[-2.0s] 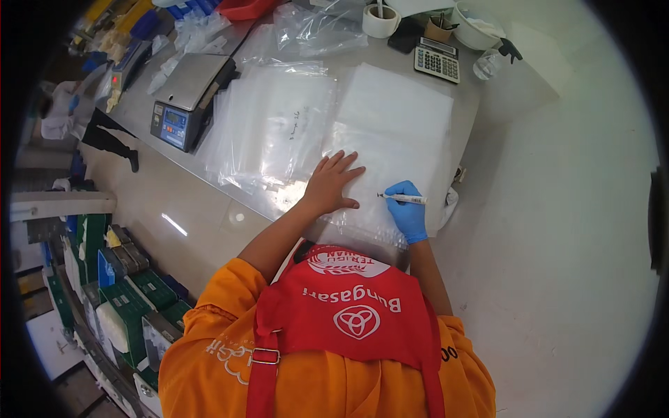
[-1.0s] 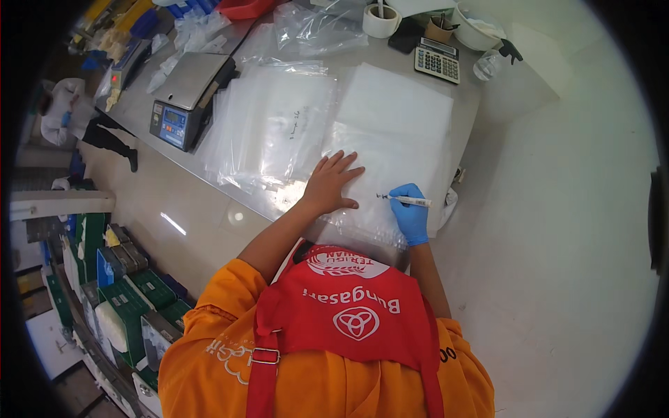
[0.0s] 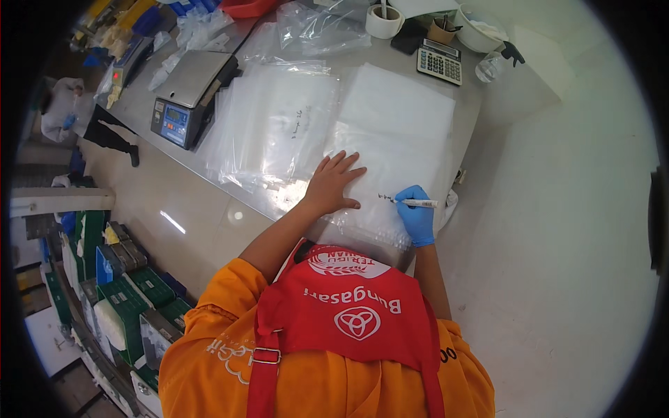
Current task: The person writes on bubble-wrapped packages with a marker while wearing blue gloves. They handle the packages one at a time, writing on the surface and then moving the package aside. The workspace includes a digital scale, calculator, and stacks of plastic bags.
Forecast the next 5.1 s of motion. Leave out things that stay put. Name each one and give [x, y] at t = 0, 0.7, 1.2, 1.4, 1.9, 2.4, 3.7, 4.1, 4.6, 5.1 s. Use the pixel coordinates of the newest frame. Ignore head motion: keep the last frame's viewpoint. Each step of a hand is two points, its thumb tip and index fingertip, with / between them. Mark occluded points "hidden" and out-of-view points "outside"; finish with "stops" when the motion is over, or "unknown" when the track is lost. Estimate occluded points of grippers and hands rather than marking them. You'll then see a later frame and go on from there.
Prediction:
white marker pen: [417, 203] [420, 203] [425, 205] [428, 205] [428, 205] [443, 201] [408, 200] [405, 198] [409, 201] [413, 203]
clear plastic bag: [384, 181] [384, 181] [384, 181] [384, 181] [384, 181] [379, 178] [281, 117] stops
right hand: [399, 199]/[401, 198] [401, 199]/[403, 198] [409, 200]/[409, 199] [411, 200]/[411, 199] [412, 199]/[413, 197] [427, 193]/[428, 190] [391, 196]/[393, 192] [390, 198]/[391, 195] [392, 200]/[392, 197] [396, 200]/[396, 197]

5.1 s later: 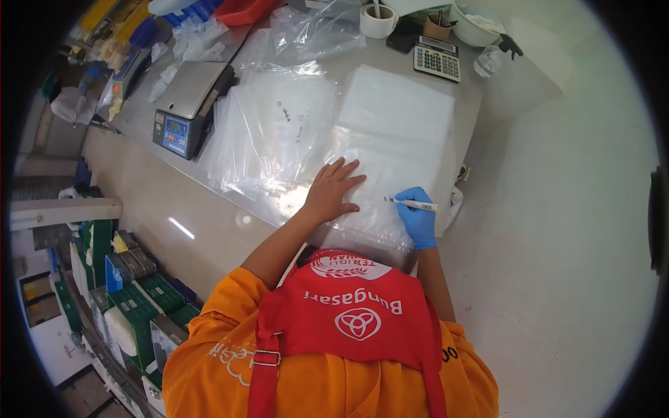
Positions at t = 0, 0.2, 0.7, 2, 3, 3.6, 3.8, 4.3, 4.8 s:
white marker pen: [416, 204] [416, 205] [420, 205] [428, 207] [438, 210] [440, 207] [454, 207] [484, 219] [420, 218]
right hand: [399, 202]/[399, 199] [399, 202]/[399, 200] [403, 203]/[403, 201] [408, 204]/[409, 202] [419, 204]/[419, 203] [424, 202]/[424, 199] [436, 198]/[438, 195] [469, 211]/[470, 204] [402, 226]/[402, 215]

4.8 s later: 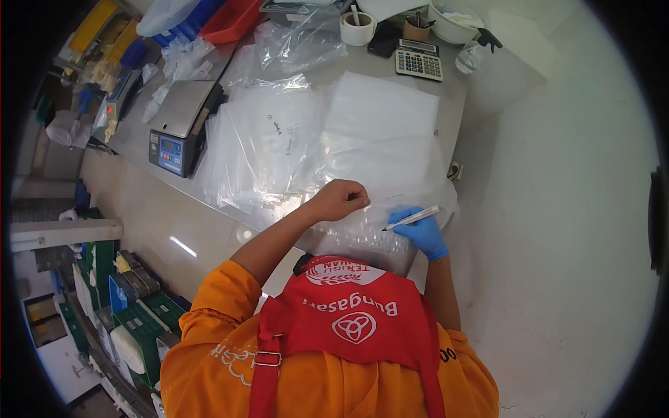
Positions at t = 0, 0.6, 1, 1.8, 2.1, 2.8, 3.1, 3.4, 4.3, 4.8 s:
white marker pen: [413, 218] [409, 218] [403, 212] [401, 198] [401, 201] [403, 201] [405, 203] [407, 203] [413, 203] [416, 203]
clear plastic bag: [385, 196] [356, 141] [279, 137] stops
left hand: [366, 199]/[362, 196] [315, 103]/[316, 106] [251, 156]/[233, 143] [348, 211]/[348, 179] stops
right hand: [395, 228]/[395, 218] [390, 225]/[390, 218] [386, 216]/[387, 210] [385, 199]/[386, 196] [384, 201]/[385, 198] [388, 201]/[388, 199] [389, 203]/[389, 200] [390, 203]/[391, 201] [396, 203]/[397, 201] [398, 202]/[400, 200]

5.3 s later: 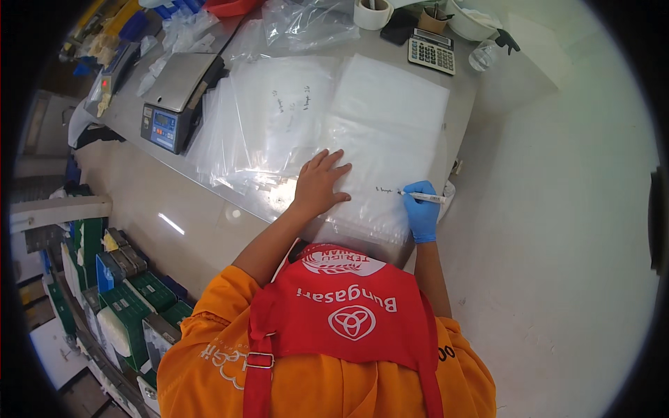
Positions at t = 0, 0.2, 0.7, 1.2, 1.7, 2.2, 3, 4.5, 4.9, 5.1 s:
white marker pen: [424, 196] [430, 198] [429, 197] [445, 196] [456, 200] [411, 190] [403, 191] [410, 194] [414, 194] [416, 195]
clear plastic bag: [377, 178] [377, 178] [377, 178] [380, 175] [351, 106] [291, 111] stops
right hand: [407, 195]/[409, 193] [410, 193]/[412, 192] [412, 194]/[413, 190] [428, 188]/[429, 185] [441, 189]/[443, 185] [393, 185]/[395, 183] [384, 189]/[387, 186] [394, 193]/[394, 191] stops

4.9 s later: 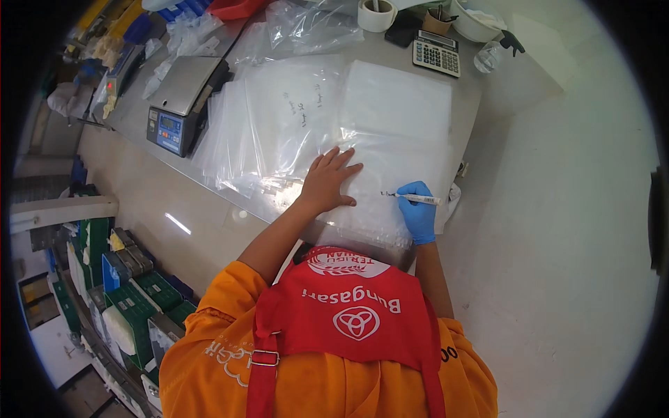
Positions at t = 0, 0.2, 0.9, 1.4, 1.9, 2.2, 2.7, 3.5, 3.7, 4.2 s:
white marker pen: [418, 198] [420, 198] [424, 200] [434, 203] [436, 203] [438, 204] [445, 202] [417, 235] [421, 229] [428, 214]
clear plastic bag: [388, 185] [388, 185] [388, 185] [388, 185] [388, 185] [388, 185] [392, 187] [410, 185] [401, 180] [338, 78]
right hand: [401, 196]/[401, 195] [402, 196]/[403, 195] [405, 198]/[406, 196] [416, 197]/[417, 196] [417, 198]/[418, 196] [420, 199]/[421, 197] [426, 195]/[428, 193] [419, 218]/[403, 207] [421, 217]/[405, 208] [423, 205]/[404, 202]

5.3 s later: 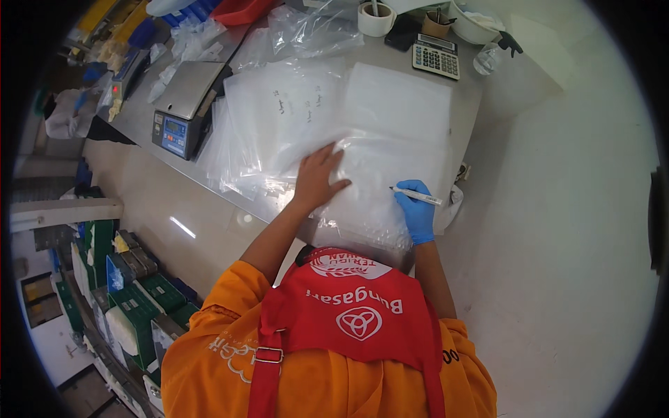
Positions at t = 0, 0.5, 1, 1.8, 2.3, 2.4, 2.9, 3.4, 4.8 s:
left hand: [348, 182]/[340, 151] [335, 182]/[317, 166] [354, 171]/[340, 155] [332, 174]/[315, 150] [356, 205]/[367, 170] stops
right hand: [398, 191]/[401, 185] [401, 189]/[403, 182] [404, 187]/[404, 180] [395, 192]/[395, 187] [405, 184]/[406, 178] [402, 187]/[404, 180] [390, 195]/[392, 191] [392, 200]/[392, 196] [401, 200]/[401, 199]

